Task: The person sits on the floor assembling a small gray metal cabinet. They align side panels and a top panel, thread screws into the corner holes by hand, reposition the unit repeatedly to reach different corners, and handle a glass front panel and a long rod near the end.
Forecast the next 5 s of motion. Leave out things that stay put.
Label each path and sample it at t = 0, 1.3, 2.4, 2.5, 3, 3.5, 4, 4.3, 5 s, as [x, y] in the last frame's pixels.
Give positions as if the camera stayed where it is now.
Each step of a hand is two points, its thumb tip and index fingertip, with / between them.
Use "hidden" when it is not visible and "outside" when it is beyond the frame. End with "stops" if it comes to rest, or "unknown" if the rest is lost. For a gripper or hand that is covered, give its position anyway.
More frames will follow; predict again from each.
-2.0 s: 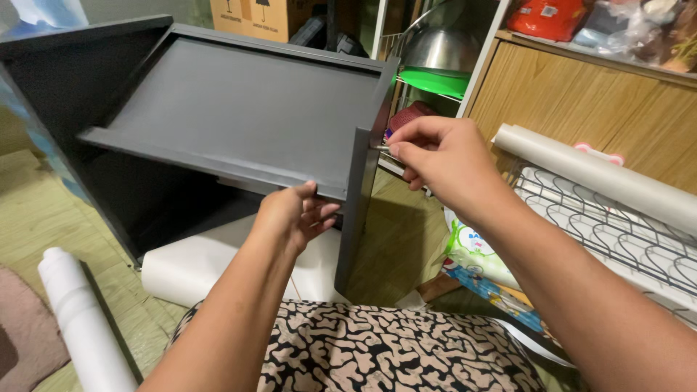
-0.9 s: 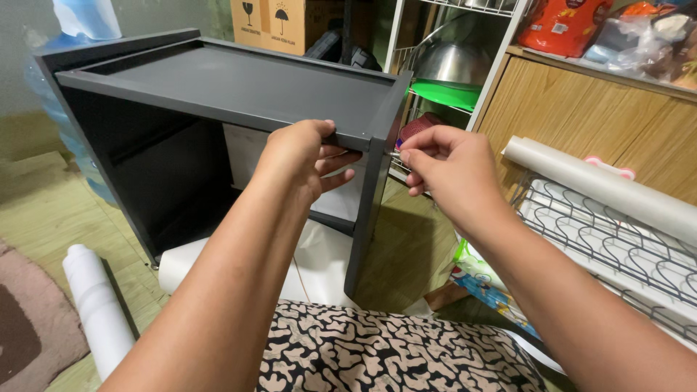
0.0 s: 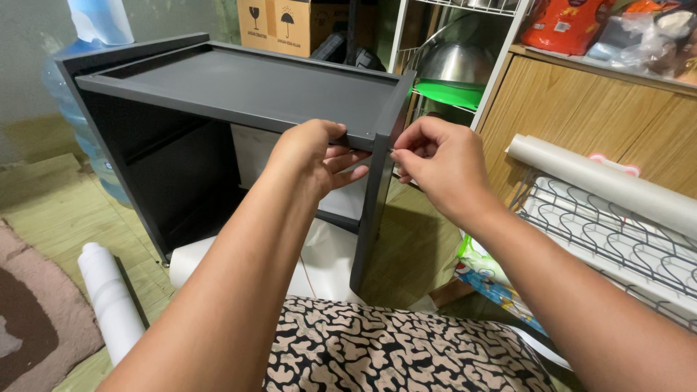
left hand: [338, 129]/[343, 132] [341, 131]/[344, 138] [346, 133]/[352, 138] stops
right hand: [397, 152]/[399, 151] [402, 153]/[396, 146] [401, 150]/[398, 155] [402, 148]/[398, 157] [395, 149]/[390, 158] [399, 142]/[398, 164] [404, 137]/[405, 164] [405, 144]/[402, 163] [396, 155]/[394, 164]

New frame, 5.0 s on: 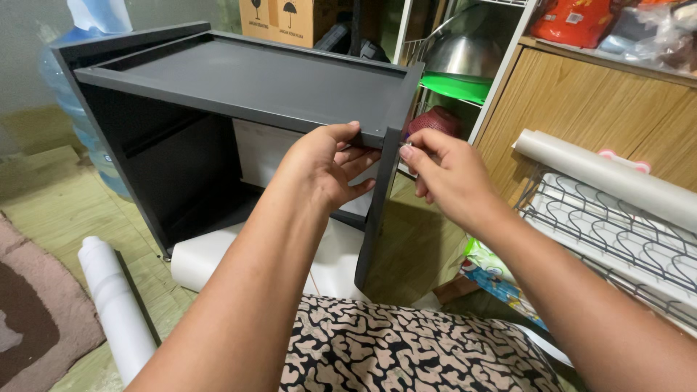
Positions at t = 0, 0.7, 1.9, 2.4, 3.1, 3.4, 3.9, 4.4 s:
gray cabinet top panel: [253, 79] [286, 75] stops
curled white paper sheet: [300, 257] [300, 257] [300, 257] [252, 223] [223, 241] [168, 284] outside outside
long thin wooden stick: [314, 279] [314, 279] [314, 279] [287, 231] [243, 205] [197, 220] [159, 212] [174, 238]
left hand: [355, 123]/[360, 133] [404, 175]/[389, 165] [234, 252]/[230, 257] [248, 253]/[245, 272] [212, 238]/[206, 243] [168, 263]/[170, 265] outside outside
right hand: [404, 150]/[402, 160] [413, 138]/[414, 162] [340, 266]/[340, 272] [339, 278]/[340, 279] [354, 245]/[353, 247] [347, 231]/[349, 230] [340, 225]/[342, 227] [358, 240]/[360, 243]

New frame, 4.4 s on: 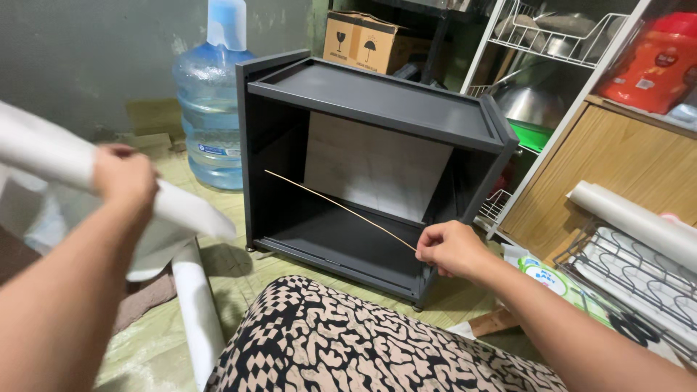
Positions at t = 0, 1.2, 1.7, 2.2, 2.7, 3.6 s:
curled white paper sheet: [93, 191] [115, 228] stops
left hand: [142, 159]/[130, 147] [470, 253]/[472, 254] [449, 242]/[450, 242] [272, 224]/[278, 222] outside outside
right hand: [421, 253]/[422, 257] [694, 374]/[695, 378] [530, 268]/[531, 264] [358, 259]/[363, 242] [264, 246]/[262, 227] [252, 258]/[249, 244]

